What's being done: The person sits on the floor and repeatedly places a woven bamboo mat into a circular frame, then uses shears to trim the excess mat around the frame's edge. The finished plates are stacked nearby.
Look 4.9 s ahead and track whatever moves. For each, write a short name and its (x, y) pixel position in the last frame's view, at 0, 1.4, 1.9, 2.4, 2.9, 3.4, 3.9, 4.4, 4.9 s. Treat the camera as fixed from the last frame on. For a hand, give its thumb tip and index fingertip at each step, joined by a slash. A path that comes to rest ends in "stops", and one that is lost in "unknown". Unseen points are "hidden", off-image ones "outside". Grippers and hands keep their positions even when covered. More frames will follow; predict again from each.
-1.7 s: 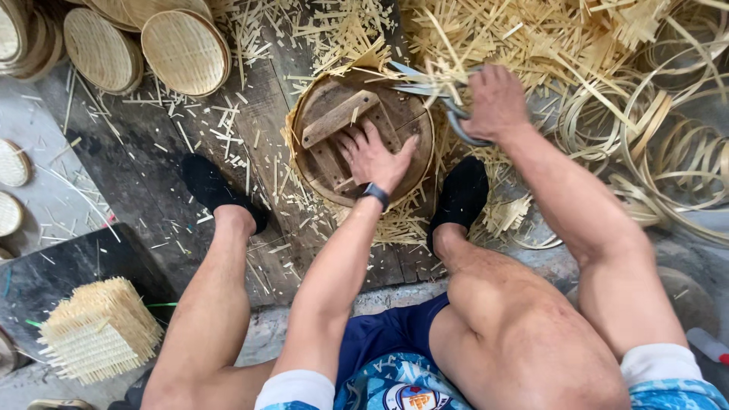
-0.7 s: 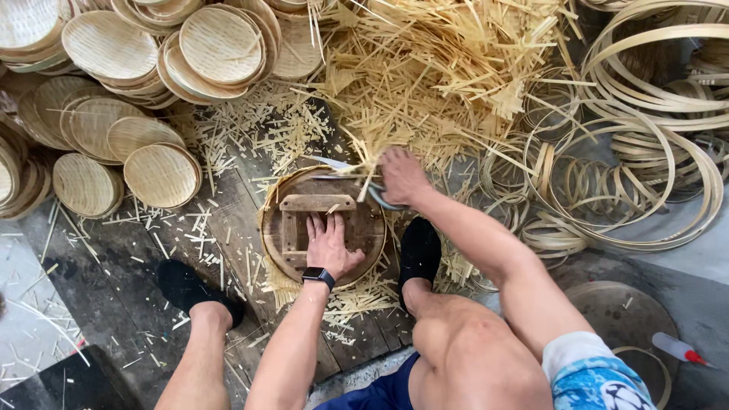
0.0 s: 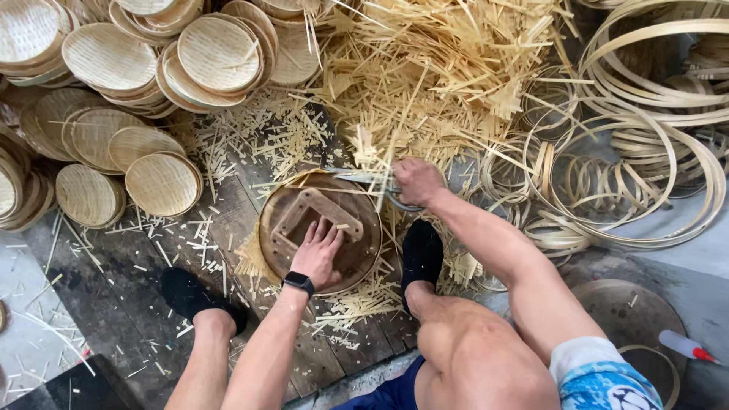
large metal shears: (382, 181) (381, 178) (381, 178) (385, 181) (389, 177) (387, 179) (382, 176) (370, 173) (404, 158)
left hand: (339, 276)/(339, 228) (356, 245)/(330, 199) (347, 260)/(343, 210) (355, 239)/(324, 212) (364, 235)/(331, 207) (364, 251)/(338, 214) (358, 261)/(343, 216) (345, 279)/(345, 231) (336, 286)/(347, 242)
right hand: (403, 182)/(402, 174) (395, 179)/(403, 177) (402, 180)/(403, 173) (402, 185)/(410, 175) (395, 179)/(408, 168) (400, 178)/(406, 168) (399, 182)/(403, 162) (392, 180)/(398, 162) (412, 165)/(420, 167)

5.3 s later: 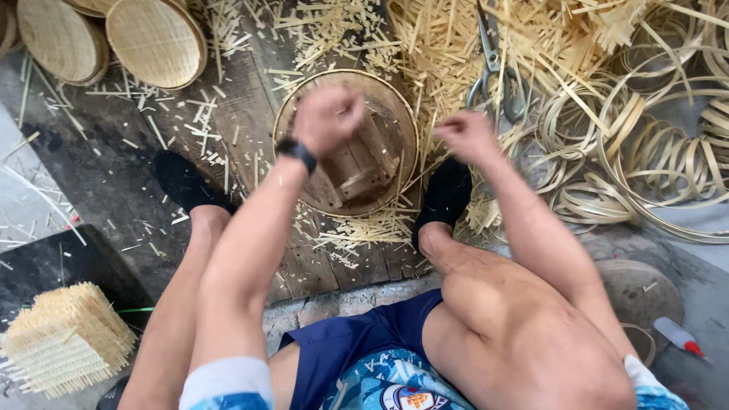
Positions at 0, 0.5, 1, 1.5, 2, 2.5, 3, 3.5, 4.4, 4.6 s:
round wooden mold with square handle: (346, 143) (351, 146) (344, 142) (349, 139) (354, 119) (353, 116) (319, 110) (358, 123) hidden hidden
round woven bamboo plate: (346, 143) (352, 146) (344, 142) (349, 139) (353, 120) (351, 117) (288, 95) (311, 104) (330, 113) (345, 126)
left hand: (359, 104)/(357, 113) (384, 80)/(371, 69) (284, 110)/(279, 110) (286, 162)/(282, 167) (336, 185)/(331, 186) (344, 180)/(339, 180) (303, 163)/(279, 161) (355, 162)/(304, 108) (237, 129)/(253, 121) (261, 130)/(275, 126)
right hand: (438, 131)/(445, 127) (413, 136)/(417, 137) (411, 149)/(415, 145) (413, 152)/(419, 146) (420, 140)/(423, 134) (417, 136)/(420, 136) (337, 124)/(346, 100) (403, 82)/(355, 85) (442, 121)/(417, 125) (434, 142)/(430, 152)

